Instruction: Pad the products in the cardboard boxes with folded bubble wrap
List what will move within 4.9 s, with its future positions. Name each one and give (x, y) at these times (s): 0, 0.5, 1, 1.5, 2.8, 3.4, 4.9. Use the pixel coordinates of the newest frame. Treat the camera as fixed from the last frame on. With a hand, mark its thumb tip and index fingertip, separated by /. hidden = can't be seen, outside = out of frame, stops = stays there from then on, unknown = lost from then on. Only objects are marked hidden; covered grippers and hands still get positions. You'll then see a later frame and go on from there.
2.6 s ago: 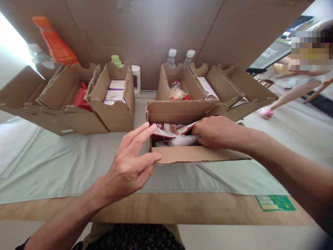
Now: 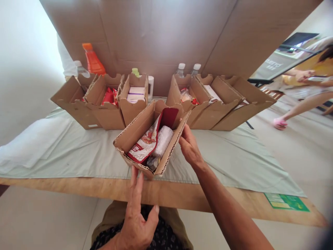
cardboard box with red-and-white pouch: (152, 139) (154, 134) (164, 125) (163, 89) stops
cardboard box with white-and-purple packs: (134, 99) (134, 99) (134, 99) (134, 99) (144, 141) (172, 140) (172, 122)
left hand: (151, 202)/(140, 175) (160, 201)/(155, 173) (175, 186)/(173, 158) (171, 145)/(169, 127) (114, 166)/(102, 151) (141, 156)/(138, 142) (38, 151)/(42, 147)
right hand: (173, 133)/(173, 118) (179, 123)/(173, 113) (184, 126)/(173, 122) (182, 128)/(174, 127) (179, 158)/(176, 158) (187, 159)/(192, 159) (176, 148)/(185, 147)

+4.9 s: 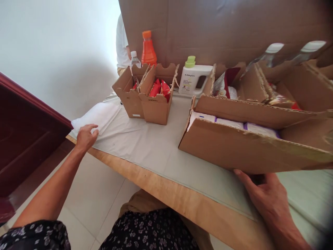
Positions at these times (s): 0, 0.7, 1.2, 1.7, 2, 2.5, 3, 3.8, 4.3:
cardboard box with white-and-purple packs: (252, 135) (249, 141) (249, 141) (249, 141) (249, 141) (244, 140) stops
long bubble wrap strip: (99, 122) (100, 124) (146, 217) (214, 199) (202, 188) (222, 194) (222, 194) (192, 184) (205, 192)
left hand: (98, 130)/(100, 127) (98, 131)/(100, 132) (136, 203)/(142, 221) (158, 171)/(163, 176) (160, 183)/(165, 181) (192, 152)/(191, 132) (180, 168)/(188, 150) (157, 162)/(154, 154) (165, 170)/(163, 155)
right hand: (236, 169)/(250, 170) (235, 169)/(248, 169) (186, 225)/(185, 196) (255, 219)/(235, 209) (250, 231)/(237, 212) (256, 169)/(257, 160) (252, 194)/(250, 177) (226, 191)/(230, 182) (245, 201)/(243, 196)

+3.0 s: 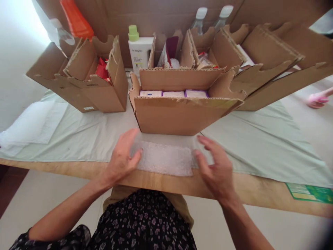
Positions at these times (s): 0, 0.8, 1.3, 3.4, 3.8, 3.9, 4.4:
long bubble wrap strip: (165, 159) (151, 158) (158, 161) (176, 99) (131, 64) stops
left hand: (140, 148)/(142, 129) (122, 149)/(118, 143) (127, 155)/(125, 142) (172, 90)/(147, 101) (122, 89)/(120, 76) (137, 106)/(134, 88) (132, 133)/(106, 92)
right hand: (193, 148)/(191, 136) (181, 153)/(184, 145) (190, 156)/(190, 152) (184, 90)/(208, 95) (266, 89)/(264, 80) (220, 111)/(222, 97) (215, 128)/(211, 108)

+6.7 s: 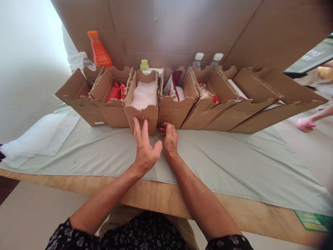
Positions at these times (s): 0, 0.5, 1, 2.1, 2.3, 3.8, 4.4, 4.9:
cardboard box with white-and-purple packs: (144, 103) (144, 85) stops
cardboard box with red snack bags: (113, 99) (113, 99) (112, 96) (165, 142) (174, 132) (170, 129) stops
wide bubble wrap sheet: hidden hidden hidden hidden hidden outside (162, 190) (164, 193)
left hand: (156, 141)/(148, 119) (151, 145)/(145, 124) (114, 164)/(112, 153) (131, 159)/(129, 148) (141, 151)/(141, 138) (163, 242)/(108, 231) (140, 161)/(139, 158) (136, 228)/(154, 209)
right hand: (170, 123)/(162, 123) (161, 126)/(158, 127) (118, 106)/(114, 102) (184, 168)/(188, 165) (192, 155)/(197, 154) (212, 230)/(197, 217) (206, 214)/(201, 197) (196, 223)/(184, 221)

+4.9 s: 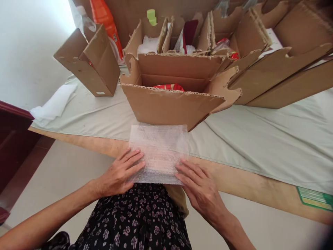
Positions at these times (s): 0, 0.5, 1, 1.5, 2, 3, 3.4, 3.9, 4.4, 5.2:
wide bubble wrap sheet: (159, 154) (156, 152) (160, 151) (158, 148) (160, 142) (160, 143) (166, 153) (169, 153) (149, 137) (160, 144)
left hand: (133, 176)/(148, 163) (132, 151)/(136, 151) (136, 142)/(134, 134) (134, 142)/(132, 142) (138, 142)/(141, 133) (138, 140)/(137, 139) (137, 146)/(138, 131) (134, 145)/(142, 149) (151, 149)/(150, 143) (149, 146)/(152, 138)
right hand: (184, 178)/(174, 176) (179, 168)/(184, 155) (181, 159)/(192, 147) (183, 150)/(188, 150) (185, 147)/(187, 140) (181, 145)/(185, 145) (191, 157)/(197, 143) (198, 153)/(206, 140) (154, 160)/(163, 131) (161, 146)/(166, 154)

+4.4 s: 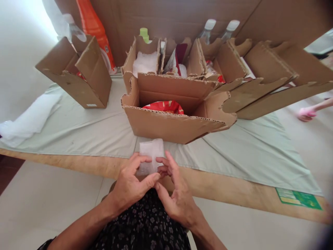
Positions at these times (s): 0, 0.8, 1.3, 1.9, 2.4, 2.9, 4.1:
wide bubble wrap sheet: (151, 156) (162, 163) (160, 160) (175, 169) (177, 183) (221, 91) (193, 114)
left hand: (155, 170)/(153, 163) (149, 165)/(154, 156) (151, 163)/(152, 159) (160, 181)/(163, 161) (163, 189)/(176, 178) (156, 167)/(164, 159) (133, 141)/(130, 124)
right hand: (158, 181)/(167, 152) (164, 166)/(169, 172) (161, 166)/(165, 168) (176, 167)/(172, 160) (181, 190)/(180, 166) (217, 94)/(244, 93) (193, 115)/(199, 116)

